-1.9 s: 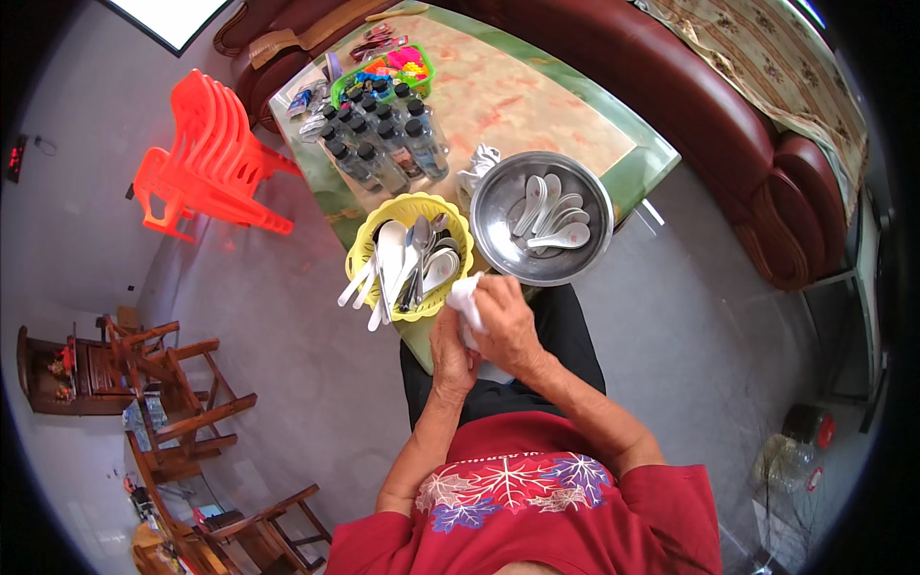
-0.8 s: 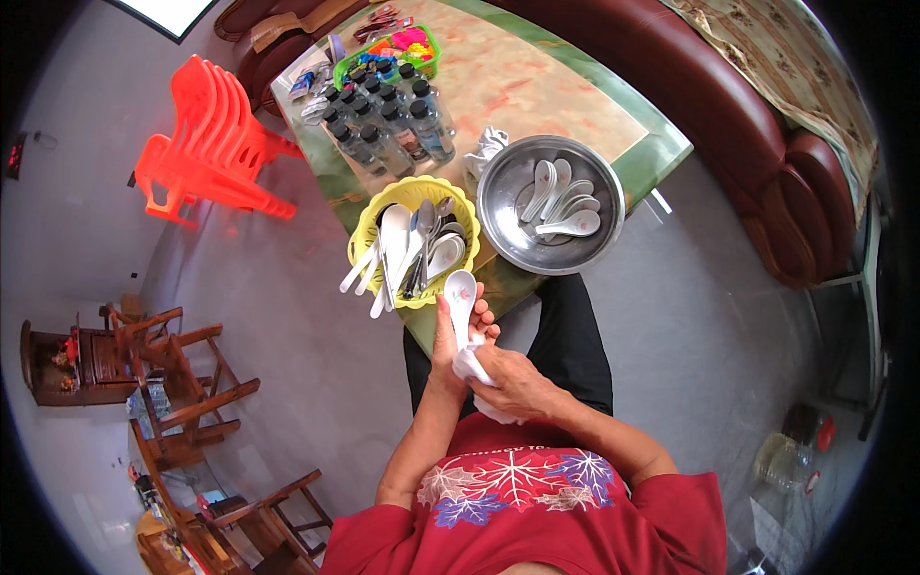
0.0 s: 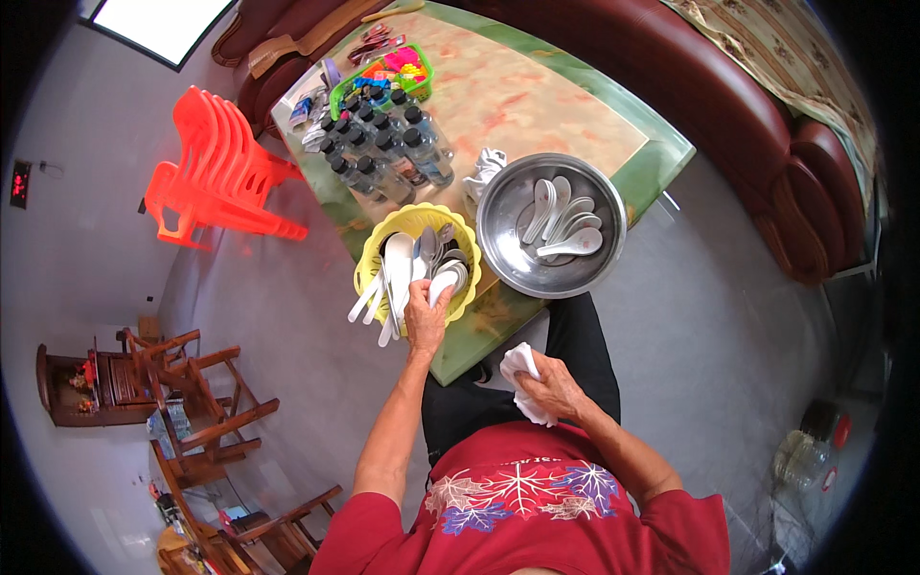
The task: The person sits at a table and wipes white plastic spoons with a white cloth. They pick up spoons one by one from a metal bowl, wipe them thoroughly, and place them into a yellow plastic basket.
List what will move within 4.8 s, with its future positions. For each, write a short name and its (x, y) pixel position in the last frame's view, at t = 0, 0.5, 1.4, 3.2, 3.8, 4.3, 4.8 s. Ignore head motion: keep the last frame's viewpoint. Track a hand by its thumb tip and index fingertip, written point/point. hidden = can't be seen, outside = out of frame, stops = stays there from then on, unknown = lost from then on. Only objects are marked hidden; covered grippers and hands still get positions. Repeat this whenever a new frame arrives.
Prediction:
white cloth: (523, 377) (533, 378) (558, 368) (518, 297) (542, 276) (509, 301) (541, 297)
white plastic spoon: (576, 243) (576, 243) (575, 245) (538, 282) (530, 302) (518, 279) hidden
left hand: (450, 288)/(430, 286) (433, 281)/(426, 284) (542, 265)/(539, 253) (512, 321)/(523, 318) (521, 324)/(532, 313) (472, 305)/(509, 294) (503, 317)/(515, 326)
right hand: (521, 375)/(515, 362) (530, 373)/(526, 367) (557, 362)/(549, 359) (524, 323)/(520, 306) (538, 273)/(537, 254) (502, 331)/(509, 306) (537, 309)/(539, 278)

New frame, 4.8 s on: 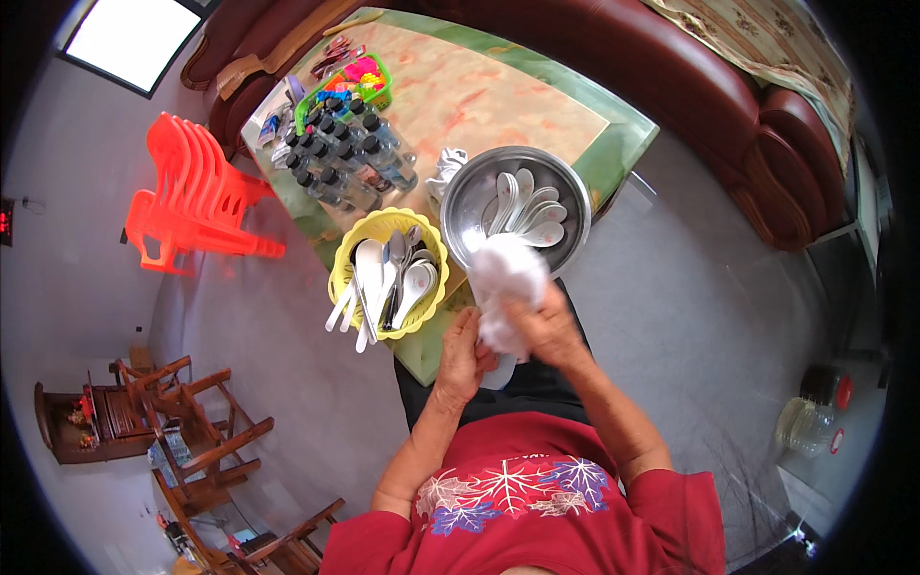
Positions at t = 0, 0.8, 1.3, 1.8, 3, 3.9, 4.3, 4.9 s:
white cloth: (505, 287) (462, 304) (490, 287) (472, 320) (508, 305) (492, 322) (472, 298) (495, 337)
white plastic spoon: hidden hidden hidden (455, 295) (457, 303) (470, 322) (460, 345) (441, 313)
left hand: (470, 312)/(484, 319) (467, 328)/(481, 321) (482, 329)/(481, 331) (424, 303)/(439, 294) (450, 308)/(457, 301) (467, 330)/(472, 326) (437, 319)/(458, 306) (442, 315)/(463, 309)
right hand: (502, 300)/(500, 269) (464, 333)/(458, 311) (484, 251)/(470, 264) (456, 339)/(453, 322) (500, 311)/(494, 282) (491, 322)/(491, 311) (466, 331)/(464, 305) (494, 341)/(481, 317)

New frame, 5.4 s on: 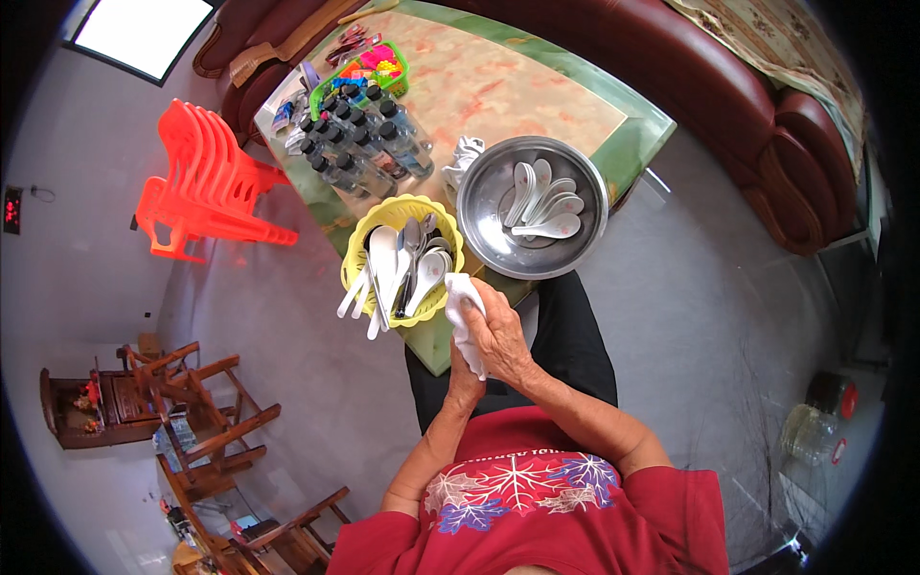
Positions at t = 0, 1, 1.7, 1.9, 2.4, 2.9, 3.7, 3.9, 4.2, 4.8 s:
white cloth: (463, 313) (479, 328) (487, 325) (489, 322) (487, 341) (478, 344) (477, 372) (487, 355) (460, 325) (473, 331)
white plastic spoon: hidden hidden hidden hidden hidden (452, 318) (445, 317) (446, 318) (443, 303) (428, 289)
left hand: (485, 325)/(479, 301) (452, 313)/(461, 286) (468, 315)/(489, 299) (469, 318)/(475, 298) (464, 306)/(479, 290) (448, 309)/(464, 294) (416, 303)/(438, 295) (414, 304)/(455, 291) (435, 317)/(493, 308) (440, 308)/(475, 299)
right hand: (468, 305)/(465, 281) (468, 316)/(462, 301) (488, 290)/(486, 299) (488, 304)/(486, 295) (483, 316)/(480, 315) (472, 331)/(461, 325) (477, 373)/(482, 363) (483, 357)/(478, 330) (452, 322)/(452, 299) (479, 332)/(476, 303)

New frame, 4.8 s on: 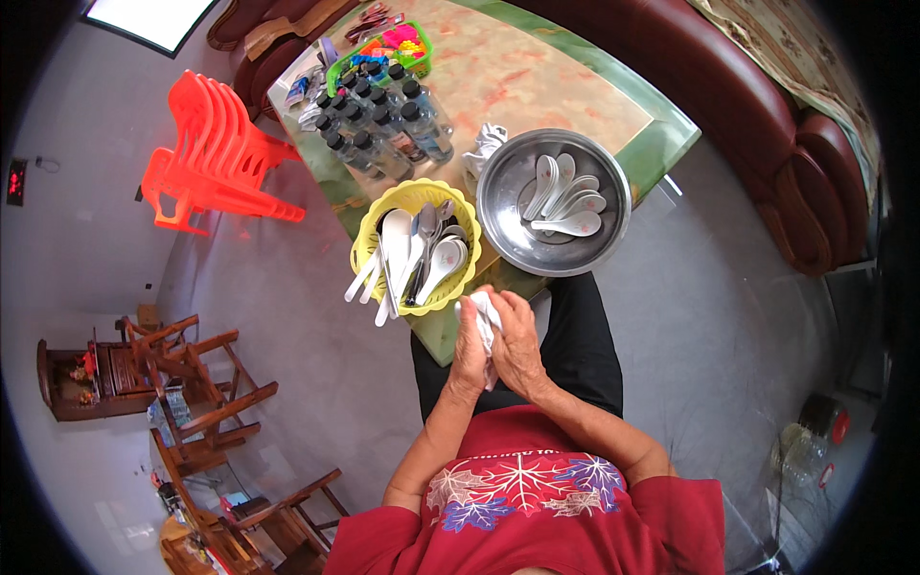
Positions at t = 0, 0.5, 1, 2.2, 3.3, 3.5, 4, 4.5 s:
white cloth: (486, 325) (494, 396) (503, 391) (542, 383) (565, 299) (544, 264) (528, 264) (505, 288)
white plastic spoon: (442, 278) (431, 268) (443, 256) (441, 263) stops
white plastic spoon: (574, 224) (574, 224) (574, 224) (574, 227) (534, 239) (544, 253) (530, 280) (527, 262)
left hand: (455, 299)/(490, 291) (448, 276)/(416, 246) (445, 275)/(427, 238) (548, 250)/(534, 253) (519, 271)/(522, 280) (524, 284)/(537, 285) (516, 290)/(527, 305) (490, 288)/(514, 302)
right hand: (493, 326)/(491, 296) (493, 379)/(485, 375) (502, 375)/(495, 371) (540, 384)/(531, 368) (570, 302)/(572, 277) (550, 270)/(556, 253) (534, 268)/(537, 256) (512, 317)/(508, 291)

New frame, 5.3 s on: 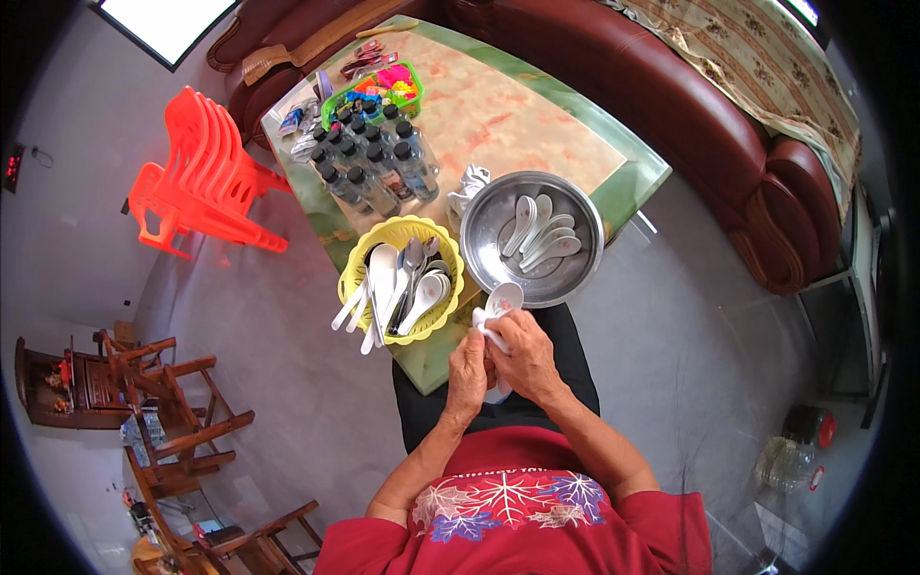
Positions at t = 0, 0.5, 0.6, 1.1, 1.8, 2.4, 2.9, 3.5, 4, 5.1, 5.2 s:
white cloth: (486, 331) (524, 337) (537, 328) (523, 309) (514, 317) (483, 341) (501, 306) (491, 334) (473, 315) (464, 356) (467, 361)
white plastic spoon: (502, 302) (505, 327) (515, 335) hidden hidden hidden hidden (485, 371) (469, 308) stops
left hand: (469, 329)/(495, 338) (502, 341)/(506, 332) (506, 346)/(508, 335) (494, 331)/(509, 346) (502, 347)/(510, 356) (496, 356)/(493, 333) (484, 329)/(500, 344) (466, 329)/(496, 327) (465, 326)/(481, 311) (439, 318)/(482, 304) (446, 319)/(481, 306)
right hand: (491, 341)/(491, 326) (508, 303)/(514, 299) (521, 295)/(523, 299) (535, 278)/(518, 257) (510, 276)/(497, 275) (497, 321)/(487, 301) (514, 276)/(508, 269) (487, 314)/(490, 295) (484, 325)/(483, 306) (469, 378)/(466, 358) (476, 379)/(473, 358)

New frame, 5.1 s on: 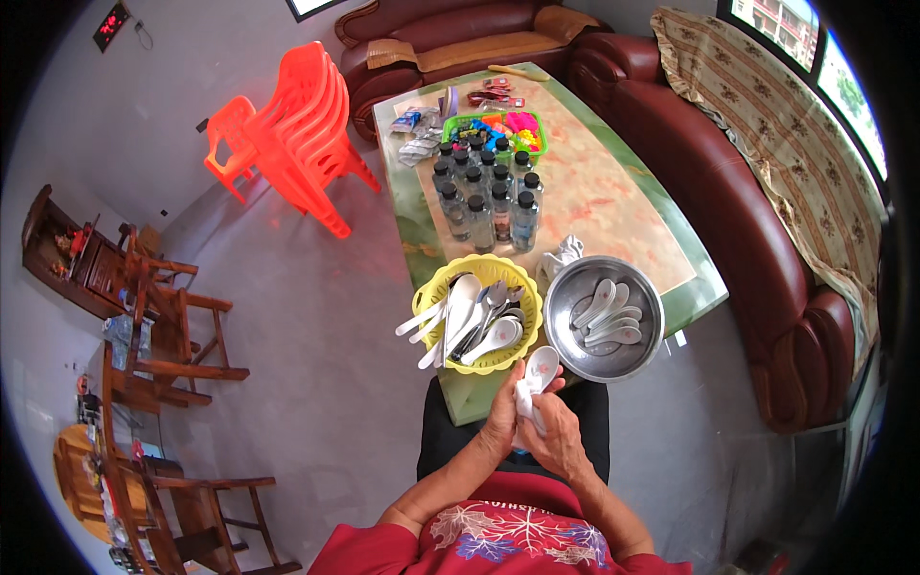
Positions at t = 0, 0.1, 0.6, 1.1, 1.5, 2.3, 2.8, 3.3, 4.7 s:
white cloth: (528, 401) (528, 406) (541, 386) (543, 389) (552, 366) (553, 356) (565, 348) (510, 401) (550, 437)
white plastic spoon: (540, 371) (538, 365) (538, 368) (534, 374) (549, 421) (535, 387) (525, 365) (508, 361) (469, 317)
left hand: (512, 360)/(551, 361) (518, 364)/(549, 363) (525, 371)/(544, 359) (528, 386)/(545, 379) (556, 394)/(558, 408) (525, 366)/(546, 369) (506, 357)/(534, 382) (488, 359)/(520, 366) (459, 325)/(454, 318)
right hand: (524, 422)/(529, 404) (529, 425)/(534, 406) (534, 400)/(542, 384) (541, 411)/(553, 392) (560, 368)/(551, 358) (562, 356)/(543, 350) (566, 374)/(577, 349) (509, 432)/(510, 415) (552, 438)/(549, 443)

